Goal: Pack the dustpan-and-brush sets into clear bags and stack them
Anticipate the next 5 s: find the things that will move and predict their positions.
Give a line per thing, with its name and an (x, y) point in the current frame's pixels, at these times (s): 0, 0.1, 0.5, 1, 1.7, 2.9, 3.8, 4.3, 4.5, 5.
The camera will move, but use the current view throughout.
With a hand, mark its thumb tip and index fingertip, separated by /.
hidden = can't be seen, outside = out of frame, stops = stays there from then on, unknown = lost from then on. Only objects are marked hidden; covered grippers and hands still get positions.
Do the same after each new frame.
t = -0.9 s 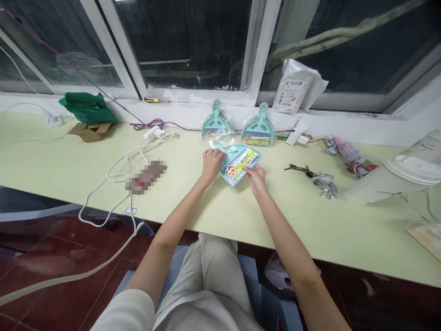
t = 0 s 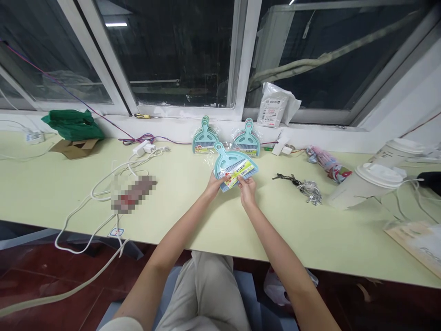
blue dustpan-and-brush set: (233, 166) (234, 167) (233, 167) (239, 166) (215, 168) (230, 167) (203, 138) stops
clear plastic bag: (226, 160) (227, 162) (230, 163) (239, 167) (218, 170) (230, 168) (203, 138) stops
light blue dustpan: (247, 141) (247, 141) (247, 141) (247, 141) (247, 141) (247, 141) (247, 141) (247, 141) (244, 143) (228, 161)
small blue brush: (247, 142) (247, 142) (247, 142) (247, 142) (247, 142) (247, 142) (247, 142) (247, 142) (244, 144) (228, 161)
clear plastic bag: (247, 141) (247, 141) (247, 141) (247, 141) (247, 141) (247, 141) (247, 141) (247, 141) (244, 143) (228, 161)
yellow printed label card: (247, 151) (247, 151) (247, 151) (247, 151) (247, 151) (247, 151) (247, 151) (247, 151) (242, 152) (230, 168)
left hand: (229, 174)/(225, 166) (230, 176)/(222, 165) (232, 177)/(220, 164) (234, 179)/(235, 175) (208, 173)/(209, 169) (222, 180)/(208, 164) unknown
right hand: (238, 175)/(241, 175) (238, 176)/(241, 175) (239, 176)/(242, 175) (243, 175)/(247, 174) (237, 182)/(235, 169) (242, 177)/(247, 174) (211, 149)/(217, 138) (247, 145)/(259, 143) (254, 150)/(258, 150) (244, 162)/(242, 163)

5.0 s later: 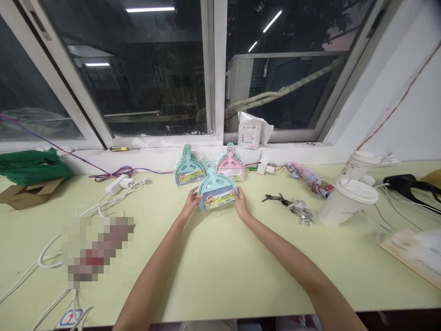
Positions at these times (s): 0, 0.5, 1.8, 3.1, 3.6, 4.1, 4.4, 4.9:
light blue dustpan: (216, 189) (192, 204) (201, 204) (215, 209) (205, 219) (226, 205) (222, 205) (202, 209)
small blue brush: (216, 189) (190, 202) (199, 203) (213, 208) (205, 218) (224, 204) (221, 204) (201, 210)
clear plastic bag: (216, 190) (192, 205) (201, 206) (210, 209) (193, 218) (139, 195) (131, 203) (131, 203)
yellow printed label card: (219, 199) (195, 211) (207, 211) (227, 209) (220, 215) (235, 204) (233, 204) (262, 189)
left hand: (204, 194)/(200, 187) (183, 200)/(182, 199) (193, 206)/(191, 200) (194, 212)/(193, 203) (190, 207)/(187, 204) (116, 192)/(86, 197) (174, 192)/(165, 187) (189, 204)/(190, 204)
right hand: (233, 190)/(231, 191) (233, 175)/(226, 165) (215, 211)/(214, 214) (228, 211)/(227, 204) (221, 219)/(219, 210) (235, 207)/(237, 202) (233, 206)/(234, 203) (257, 193)/(250, 196)

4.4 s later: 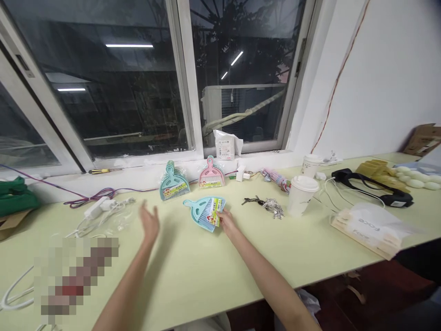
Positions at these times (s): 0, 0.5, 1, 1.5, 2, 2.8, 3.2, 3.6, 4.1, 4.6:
light blue dustpan: (206, 212) (187, 221) (205, 230) (194, 225) (188, 233) (215, 234) (214, 235) (214, 234) (212, 216) (193, 210)
small blue brush: (205, 211) (187, 222) (200, 233) (218, 229) (233, 226) (213, 239) (213, 240) (214, 239) (213, 218) (194, 211)
yellow printed label card: (216, 211) (239, 194) (240, 201) (240, 201) (240, 201) (240, 201) (240, 201) (240, 201) (240, 201) (225, 209)
left hand: (159, 205)/(150, 202) (174, 215)/(176, 216) (193, 220)/(196, 218) (184, 217)/(189, 219) (165, 220)/(166, 225) (194, 232)/(199, 231) (192, 230)/(198, 228) (193, 230)/(199, 225) (205, 216)/(207, 214) (186, 214)/(188, 211)
right hand: (214, 212)/(216, 208) (235, 197)/(229, 201) (199, 224)/(199, 220) unknown

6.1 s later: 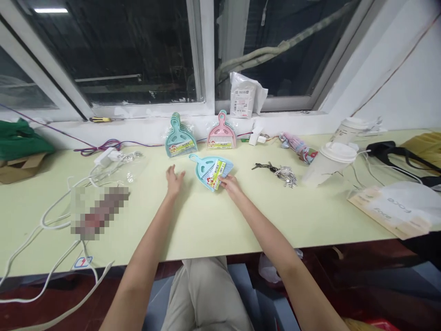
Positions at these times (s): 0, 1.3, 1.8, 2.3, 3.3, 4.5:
light blue dustpan: (212, 172) (207, 179) (205, 178) (204, 179) (208, 171) (211, 167)
small blue brush: (210, 171) (205, 179) (202, 177) (201, 178) (206, 169) (210, 165)
clear plastic bag: (126, 171) (158, 177) (180, 168) (183, 170) hidden (203, 165)
yellow printed label card: (217, 174) (215, 179) (210, 178) (208, 179) (213, 174) (215, 174)
left hand: (183, 172)/(176, 166) (167, 187)/(170, 190) (191, 172)/(194, 172) (198, 172)/(197, 168) unknown

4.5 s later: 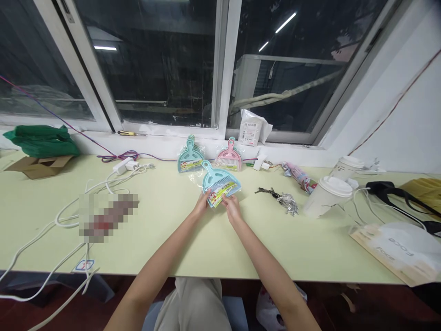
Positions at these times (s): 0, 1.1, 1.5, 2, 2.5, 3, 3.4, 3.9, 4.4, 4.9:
light blue dustpan: (220, 184) (221, 182) (222, 182) (206, 190) (218, 184) (208, 185) (209, 190) (209, 190) (212, 191) (219, 189)
small blue brush: (218, 182) (220, 181) (222, 181) (206, 188) (218, 182) (207, 183) (208, 188) (209, 189) (211, 189) (219, 187)
clear plastic bag: (214, 181) (220, 183) (220, 185) (206, 193) (217, 185) (208, 188) (208, 192) (209, 191) (212, 192) (219, 189)
yellow printed label card: (222, 191) (224, 190) (223, 190) (208, 197) (218, 191) (209, 191) (207, 196) (207, 195) (212, 197) (218, 193)
left hand: (212, 186)/(214, 183) (217, 194)/(207, 184) (207, 184)/(214, 182) (204, 186)/(211, 183) (198, 183)/(213, 183) (204, 189)/(202, 186) (204, 192)/(206, 191) (198, 189)/(202, 189) (206, 197)/(206, 193) (211, 193)/(206, 182)
right hand: (221, 193)/(225, 192) (229, 189)/(231, 187) (230, 189)/(234, 186) (214, 197)/(215, 196) (223, 192)/(226, 190) (224, 198)/(223, 194) (217, 214)/(215, 189) (223, 198)/(217, 197) (225, 194)/(223, 194) (228, 193)/(229, 193)

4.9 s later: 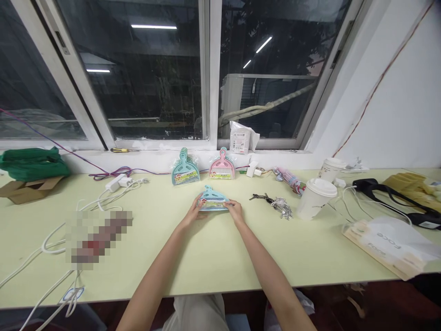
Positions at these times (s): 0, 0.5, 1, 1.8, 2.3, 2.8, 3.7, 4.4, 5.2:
light blue dustpan: (214, 200) (213, 200) (215, 195) (182, 173) stops
small blue brush: (214, 199) (213, 199) (215, 195) (182, 174) stops
clear plastic bag: (214, 200) (213, 200) (215, 195) (182, 173) stops
yellow printed label card: (214, 205) (213, 205) (215, 204) (184, 182) stops
pink dustpan-and-brush set: (222, 167) (222, 167) (222, 167) (222, 167) (222, 167) (225, 169) (199, 200) (198, 197) (207, 199)
yellow printed label card: (221, 176) (221, 176) (221, 176) (221, 176) (221, 176) (225, 179) (211, 209) (233, 206) (265, 202)
right hand: (224, 204)/(225, 204) (224, 204)/(225, 203) (226, 203)/(233, 192) (194, 181)/(197, 170) (213, 171)/(220, 165) (238, 171)/(238, 171) (220, 206)/(223, 201) (268, 187)/(277, 188) (220, 207)/(220, 200)

